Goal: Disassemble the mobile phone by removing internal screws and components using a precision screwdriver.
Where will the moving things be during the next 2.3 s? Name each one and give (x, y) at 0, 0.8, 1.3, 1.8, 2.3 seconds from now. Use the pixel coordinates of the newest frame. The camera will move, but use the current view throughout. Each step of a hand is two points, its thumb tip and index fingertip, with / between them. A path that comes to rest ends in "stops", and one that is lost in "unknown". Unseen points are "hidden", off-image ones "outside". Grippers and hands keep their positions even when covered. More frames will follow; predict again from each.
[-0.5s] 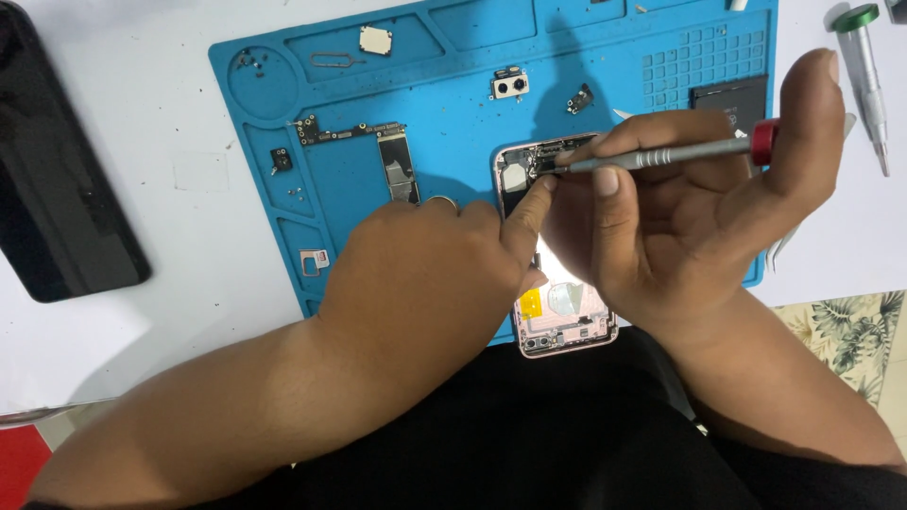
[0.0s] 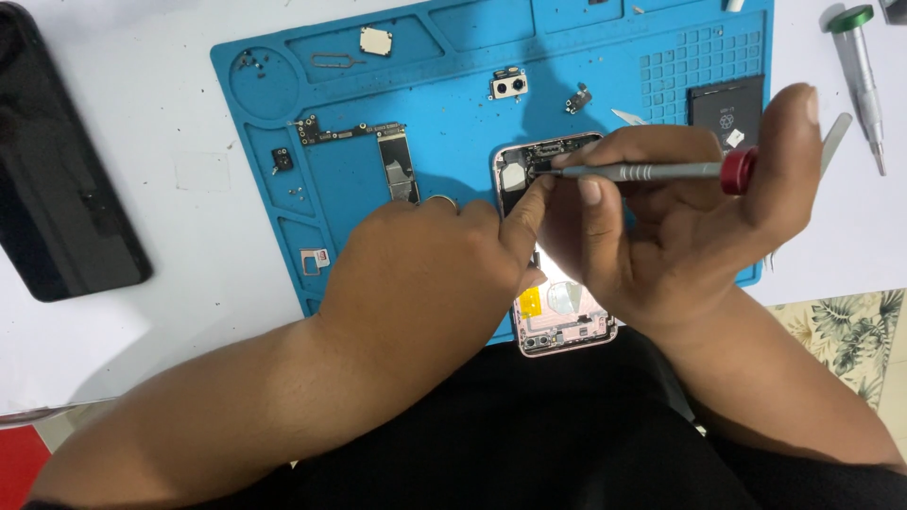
right hand: (606, 186)/(784, 127) (612, 178)/(781, 102) (610, 178)/(778, 103) (613, 174)/(776, 105) (607, 182)/(755, 128)

